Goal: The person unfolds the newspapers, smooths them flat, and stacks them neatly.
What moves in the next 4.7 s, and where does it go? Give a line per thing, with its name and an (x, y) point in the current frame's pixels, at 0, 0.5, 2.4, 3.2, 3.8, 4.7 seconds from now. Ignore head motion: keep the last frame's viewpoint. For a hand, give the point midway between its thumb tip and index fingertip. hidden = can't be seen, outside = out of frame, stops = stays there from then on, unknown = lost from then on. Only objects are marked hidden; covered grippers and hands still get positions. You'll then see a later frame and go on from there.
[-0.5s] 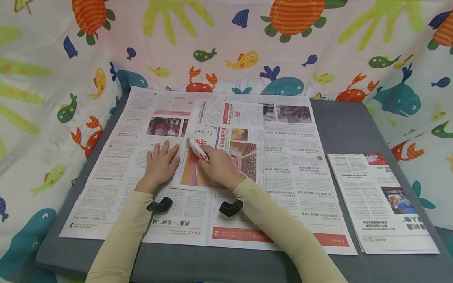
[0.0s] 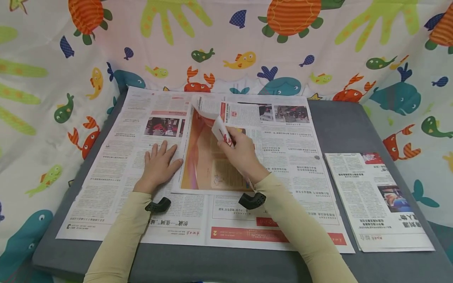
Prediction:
newspaper with red masthead and orange back page: (221, 145) (247, 146) (263, 149) (263, 149) (262, 149) (259, 155)
right hand: (222, 135) (279, 123) (366, 153) (284, 168) stops

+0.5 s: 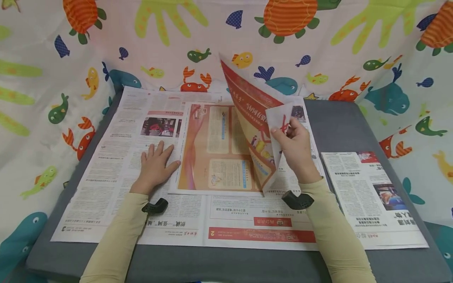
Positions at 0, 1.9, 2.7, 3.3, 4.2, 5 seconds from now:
newspaper with red masthead and orange back page: (244, 145) (260, 149) (260, 149) (259, 149) (256, 154) (236, 165)
right hand: (275, 122) (361, 152) (281, 167) (281, 168) (281, 169) (261, 142)

